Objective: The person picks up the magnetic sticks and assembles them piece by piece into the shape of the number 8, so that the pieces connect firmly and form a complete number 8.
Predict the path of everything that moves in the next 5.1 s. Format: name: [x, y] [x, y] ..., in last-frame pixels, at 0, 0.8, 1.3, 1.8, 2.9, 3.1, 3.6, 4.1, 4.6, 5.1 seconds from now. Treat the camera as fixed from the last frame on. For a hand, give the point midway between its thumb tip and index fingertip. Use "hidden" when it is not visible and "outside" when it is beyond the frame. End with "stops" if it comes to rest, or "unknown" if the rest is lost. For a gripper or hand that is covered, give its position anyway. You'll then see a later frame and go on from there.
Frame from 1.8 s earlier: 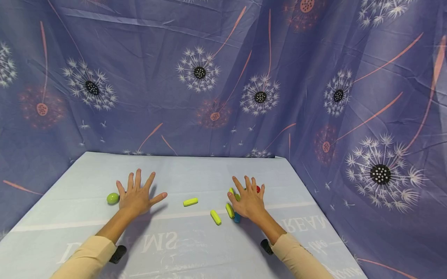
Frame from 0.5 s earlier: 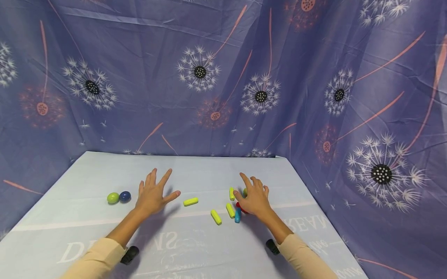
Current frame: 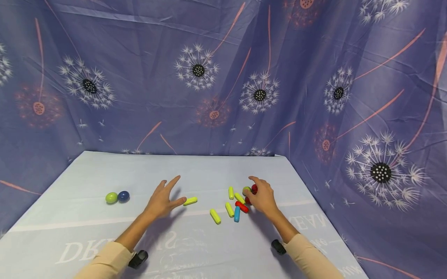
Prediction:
red magnetic ball: [248, 200] [248, 200] [248, 200] [250, 201] [250, 193] [246, 190] [232, 188] [219, 188] [210, 193] [208, 194]
left hand: [181, 189] [184, 198] [185, 202] [186, 204] [185, 203] stops
right hand: [247, 185] [251, 198] [249, 201] [249, 203] [248, 196] [244, 193] [230, 188] [216, 189] [208, 195] [205, 196]

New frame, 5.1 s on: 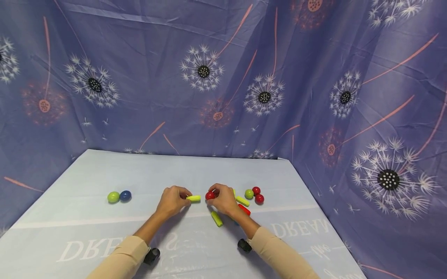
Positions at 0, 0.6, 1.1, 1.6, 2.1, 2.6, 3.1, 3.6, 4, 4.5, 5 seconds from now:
dark blue magnetic ball: [125, 196] [125, 196] [125, 196] [125, 196] [125, 196] [125, 196] [125, 196] [125, 196] [125, 196] [126, 195] [134, 191]
left hand: [189, 201] [190, 201] [191, 202] [191, 202] [191, 201] [181, 194] [154, 185] [132, 189] [126, 193] [125, 196] [134, 193]

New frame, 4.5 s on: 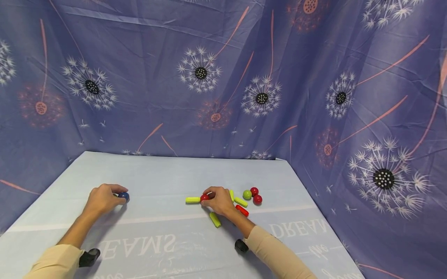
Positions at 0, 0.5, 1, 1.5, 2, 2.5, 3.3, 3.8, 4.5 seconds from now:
dark blue magnetic ball: [124, 197] [132, 193] [156, 191] [170, 197] [175, 200] [179, 200] stops
left hand: [123, 198] [132, 194] [157, 193] [170, 199] [176, 203] [179, 203] [181, 203] [181, 203] [178, 200]

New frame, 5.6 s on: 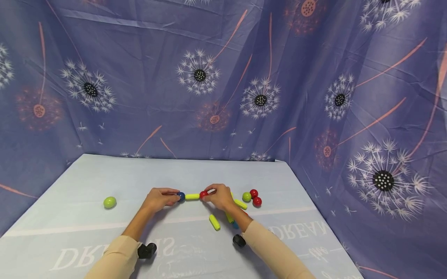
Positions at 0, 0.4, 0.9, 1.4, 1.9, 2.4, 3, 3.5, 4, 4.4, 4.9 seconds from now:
yellow magnetic stick: [214, 222] [214, 222] [214, 222] [214, 222] [214, 222] [214, 222] [214, 221] [210, 216] [202, 209] [196, 207] [189, 207]
right hand: [202, 197] [203, 195] [206, 197] [208, 214] [211, 224] [211, 225] [211, 225] [207, 219] [200, 212] [195, 211] [187, 210]

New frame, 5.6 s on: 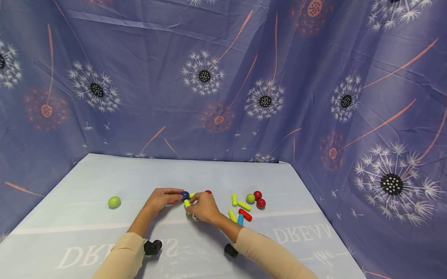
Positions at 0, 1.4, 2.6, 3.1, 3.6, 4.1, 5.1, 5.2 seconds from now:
right hand: [186, 208] [184, 210] [183, 211] [183, 211] [185, 209] [193, 189] [186, 194] [186, 195]

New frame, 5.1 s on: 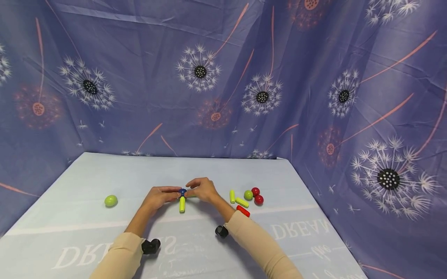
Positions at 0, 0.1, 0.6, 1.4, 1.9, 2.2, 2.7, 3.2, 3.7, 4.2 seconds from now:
green magnetic ball: [111, 201] [111, 201] [111, 201] [111, 201] [111, 201] [111, 201] [111, 200] [116, 197] [144, 194] [162, 204]
left hand: [179, 193] [179, 193] [179, 193] [156, 188] [124, 188] [112, 193] [110, 197] [116, 196] [145, 197] [163, 207]

